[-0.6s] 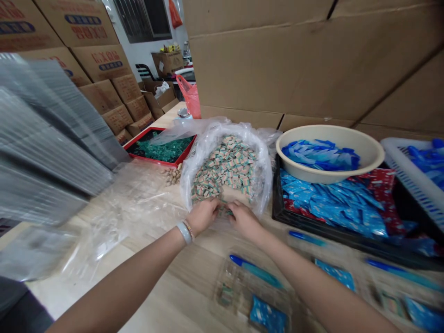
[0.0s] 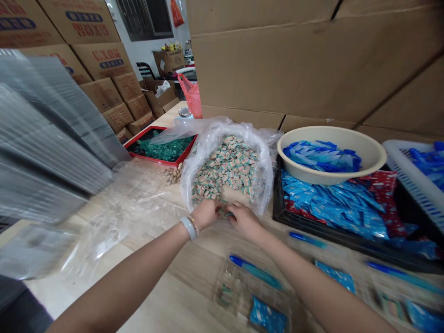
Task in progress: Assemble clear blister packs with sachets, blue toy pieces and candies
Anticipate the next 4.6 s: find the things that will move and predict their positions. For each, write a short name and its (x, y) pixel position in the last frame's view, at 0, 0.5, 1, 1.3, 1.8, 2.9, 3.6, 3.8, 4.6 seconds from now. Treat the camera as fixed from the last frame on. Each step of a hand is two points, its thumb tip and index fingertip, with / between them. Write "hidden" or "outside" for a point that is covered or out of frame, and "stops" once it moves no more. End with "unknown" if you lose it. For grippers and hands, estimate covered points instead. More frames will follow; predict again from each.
small green and beige sachet: (228, 214) (226, 215) (226, 214) (228, 214) (229, 217) hidden hidden (308, 238) hidden
small green and beige sachet: (220, 211) (220, 213) (220, 212) (216, 203) (212, 206) hidden hidden (253, 207) hidden
left hand: (218, 214)/(225, 211) (219, 213)/(226, 209) (219, 212)/(225, 208) (214, 207)/(218, 206) (212, 207)/(215, 208) (219, 209)/(223, 206) (231, 210)/(227, 208) (260, 208)/(254, 207) unknown
right hand: (231, 216)/(225, 214) (230, 218)/(224, 215) (229, 218)/(223, 213) (230, 217)/(225, 214) (231, 218)/(225, 216) (229, 216)/(223, 214) (238, 209)/(238, 205) (307, 244)/(302, 238) unknown

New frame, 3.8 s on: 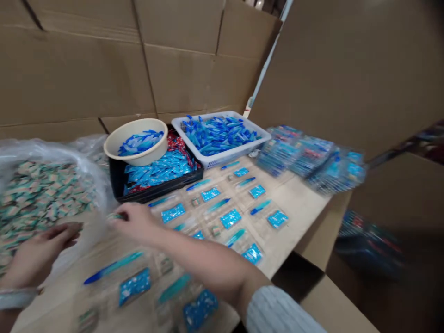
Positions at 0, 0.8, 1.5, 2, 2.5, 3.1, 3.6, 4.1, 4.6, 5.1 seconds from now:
small green and beige sachet: (115, 216) (293, 201) (277, 222) (270, 226) (271, 224) (269, 226) (268, 228) stops
small green and beige sachet: (76, 228) (237, 212) hidden hidden hidden hidden hidden (250, 196) stops
left hand: (83, 223)/(82, 226) (246, 216)/(241, 216) (253, 197)/(255, 199) (252, 197)/(255, 198) (252, 195)/(250, 198) (254, 197)/(251, 197) (254, 197)/(251, 198) (253, 197)/(252, 197) (250, 195)/(249, 198) (262, 209)/(261, 210)
right hand: (111, 222)/(115, 219) (294, 203)/(290, 205) (279, 226)/(274, 228) (273, 229)/(270, 232) (273, 226)/(271, 228) (274, 226)/(271, 231) (271, 227)/(270, 231) (273, 229)/(272, 231) (272, 228)/(271, 232) (279, 227)/(276, 229)

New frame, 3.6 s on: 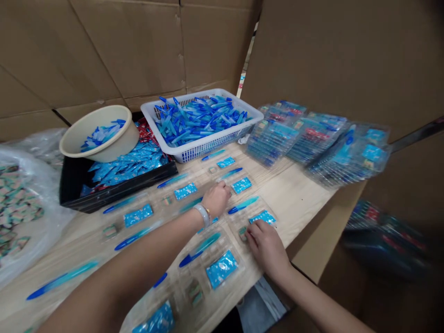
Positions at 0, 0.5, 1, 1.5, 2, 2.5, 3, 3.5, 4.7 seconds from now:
left hand: (230, 195)/(228, 196) (227, 196)/(229, 195) (225, 193)/(226, 196) (236, 211)/(236, 211) (243, 245)/(242, 245) (240, 237)/(244, 238) (238, 234)/(242, 234) (233, 213)/(228, 209) unknown
right hand: (247, 231)/(247, 236) (248, 235)/(248, 236) (248, 233)/(247, 237) (255, 233)/(253, 234) (254, 242)/(249, 238) (251, 234)/(248, 238) (253, 231)/(252, 238) (248, 233)/(246, 236) unknown

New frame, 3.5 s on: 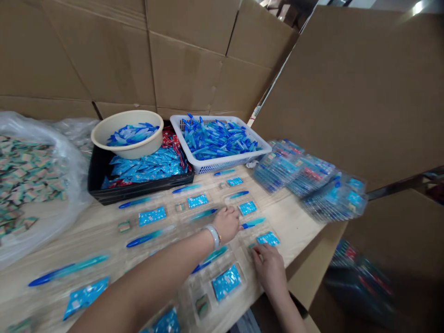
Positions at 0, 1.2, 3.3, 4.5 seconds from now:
clear blister pack with blue pieces: (76, 290) (76, 290) (48, 324) hidden
clear blister pack with blue pieces: (161, 322) (161, 322) outside (134, 216)

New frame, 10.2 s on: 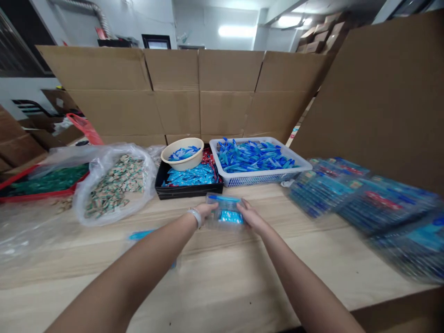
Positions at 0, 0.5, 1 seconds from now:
clear blister pack with blue pieces: (226, 212) (240, 238) (189, 286)
right hand: (238, 203)/(242, 200) (234, 209)/(232, 210) (224, 261)/(225, 253)

